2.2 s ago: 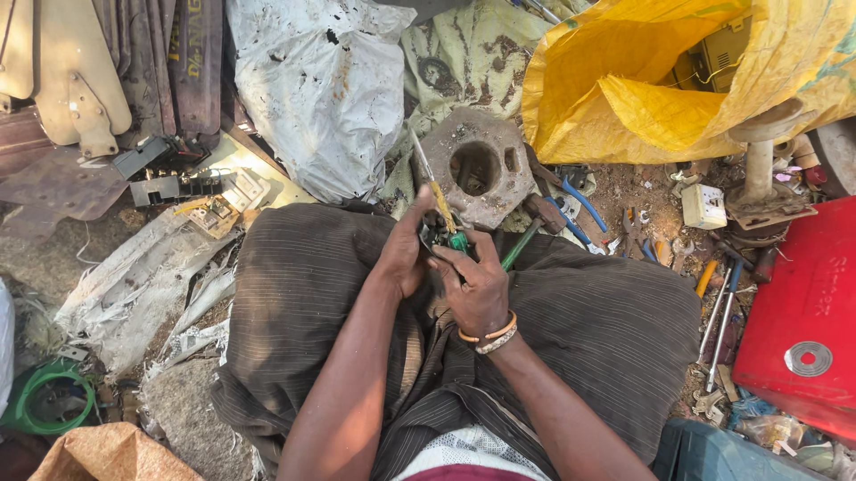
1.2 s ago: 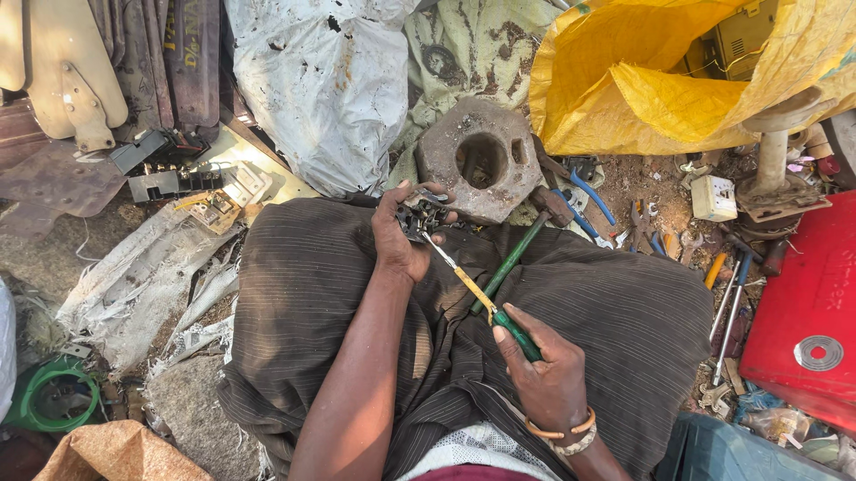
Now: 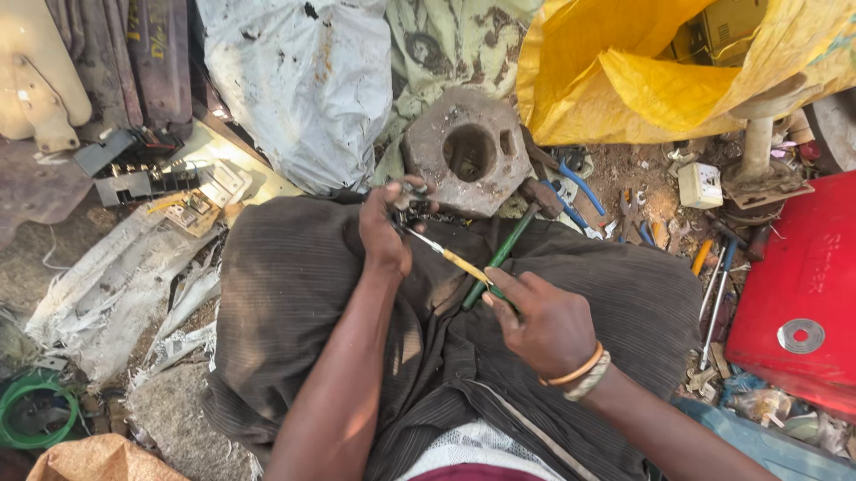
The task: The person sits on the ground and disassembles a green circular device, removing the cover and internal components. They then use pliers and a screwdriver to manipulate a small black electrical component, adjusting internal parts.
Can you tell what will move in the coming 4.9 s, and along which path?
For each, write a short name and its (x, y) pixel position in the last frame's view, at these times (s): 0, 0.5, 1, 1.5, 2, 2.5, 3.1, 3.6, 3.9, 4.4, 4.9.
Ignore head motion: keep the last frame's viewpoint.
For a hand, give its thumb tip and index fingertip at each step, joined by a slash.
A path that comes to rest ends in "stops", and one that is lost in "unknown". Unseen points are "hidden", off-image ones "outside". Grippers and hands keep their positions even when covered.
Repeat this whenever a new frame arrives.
small black electrical component: (411, 204) (401, 195) (429, 235) (472, 256) (448, 248) (432, 215) (429, 206) (426, 198) (424, 192) (404, 189) hidden
green-handled screwdriver with yellow shaft: (479, 275) (465, 271) (507, 306) (524, 323) (515, 315) (519, 283) (546, 299) (554, 298) (542, 247) (495, 148) (388, 198)
left hand: (390, 184)/(415, 179) (383, 180)/(407, 171) (411, 221)/(435, 211) (458, 238)/(481, 236) (433, 231)/(458, 222) (411, 190)/(437, 185) (460, 209)/(459, 165) (444, 174)/(426, 141) (401, 162)/(425, 156) (394, 179)/(402, 176) (392, 164)/(421, 161)
right hand: (495, 287)/(496, 267) (482, 289)/(475, 269) (524, 320)/(512, 305) (535, 334)/(527, 315) (525, 336)/(516, 301) (531, 314)/(529, 279) (551, 320)/(549, 297) (555, 318)/(556, 298) (515, 272)/(531, 260) (478, 176)/(491, 176) (365, 251)/(369, 220)

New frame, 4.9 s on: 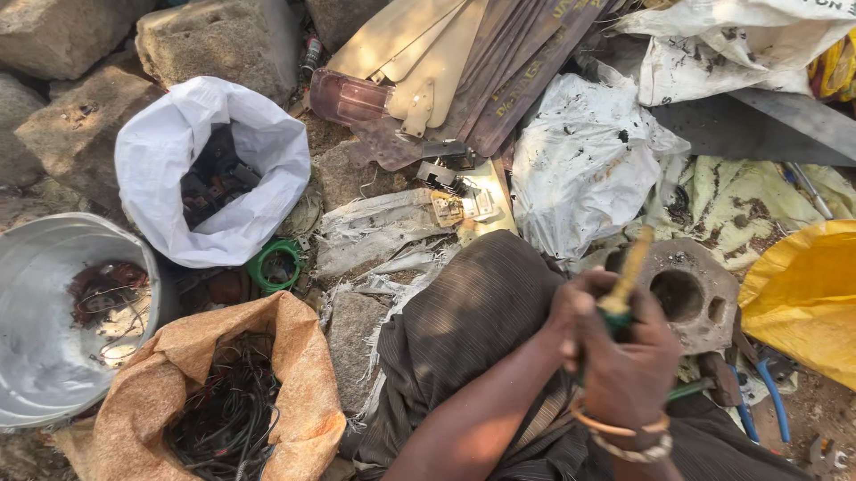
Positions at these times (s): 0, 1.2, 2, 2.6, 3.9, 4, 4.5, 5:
small black electrical component: hidden (601, 317) (603, 312) (601, 302) (621, 359) (621, 358) (617, 357) (606, 363)
green-handled screwdriver with yellow shaft: (625, 287) (622, 420) (611, 401) (621, 381) (640, 440) (639, 438) (636, 431) (628, 439)
left hand: (596, 275)/(619, 288) (596, 289)/(616, 301) (599, 290)/(612, 298) (587, 283)/(603, 287) (614, 322)/(626, 340) (615, 324)/(627, 343) (612, 335)/(620, 346) (602, 335)/(613, 349)
right hand: (586, 309)/(596, 294) (629, 448)/(643, 431) (634, 417)/(618, 403) (621, 408)/(625, 381) (659, 457)/(651, 453) (659, 453)/(647, 447) (642, 445)/(647, 432) (645, 449)/(631, 443)

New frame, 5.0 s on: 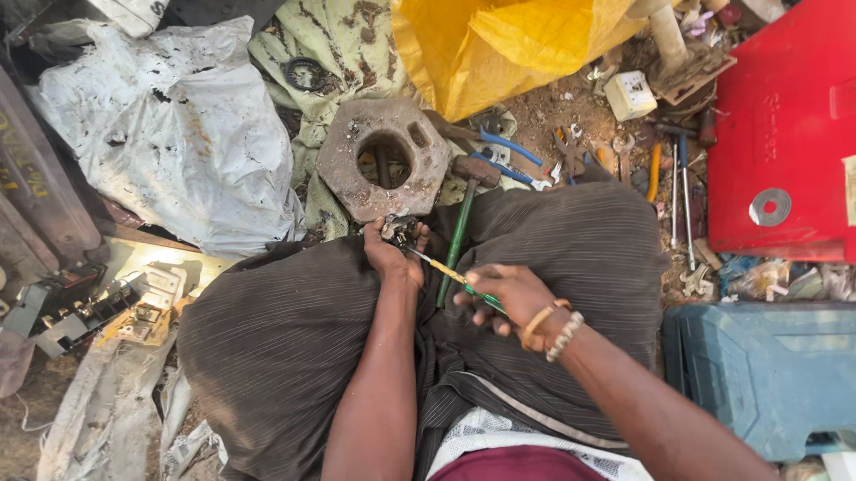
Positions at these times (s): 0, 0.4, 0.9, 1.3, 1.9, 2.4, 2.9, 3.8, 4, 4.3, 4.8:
small black electrical component: (401, 231) (399, 231) (395, 218) (398, 213) (402, 230) (400, 236) (419, 238) (351, 230) (361, 229) stops
green-handled screwdriver with yellow shaft: (460, 278) (451, 275) (500, 259) (451, 224) (423, 226) (435, 233) (445, 231) (436, 230) (436, 230) (436, 211) (429, 214)
left hand: (375, 219)/(393, 215) (374, 220)/(393, 218) (358, 202)/(395, 194) (356, 202)/(394, 191) (360, 218)/(400, 202) (360, 221)/(400, 205) (385, 221)/(415, 208) (316, 217)/(338, 204) (328, 216)/(348, 200) (332, 214)/(345, 205) (338, 218)/(353, 205)
right hand: (471, 281)/(464, 280) (475, 306)/(462, 281) (516, 286)/(521, 261) (459, 261)/(468, 221) (450, 278)/(455, 258) (450, 272)/(454, 257) (436, 257)/(446, 236) (488, 198)/(493, 194) (460, 214)/(471, 198) (434, 240)/(445, 203) (634, 182)/(643, 170)

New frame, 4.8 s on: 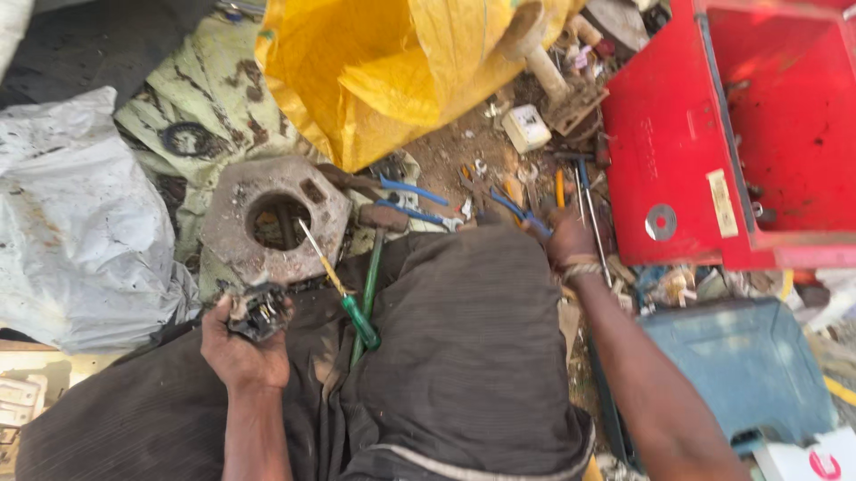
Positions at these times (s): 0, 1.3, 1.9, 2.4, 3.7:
small black electrical component: (258, 313) (249, 313) (261, 312) (262, 309) (205, 330)
blue-handled pliers: (508, 206) (506, 277) (300, 378) (321, 356) (305, 349)
left hand: (221, 303)/(240, 285) (203, 302)/(232, 286) (217, 302)/(244, 284) (225, 302)/(258, 288) (172, 316)/(204, 301)
right hand: (533, 223)/(540, 210) (482, 336)/(475, 243) (303, 425)/(286, 397) (318, 391)/(321, 398) (296, 379)/(306, 355)

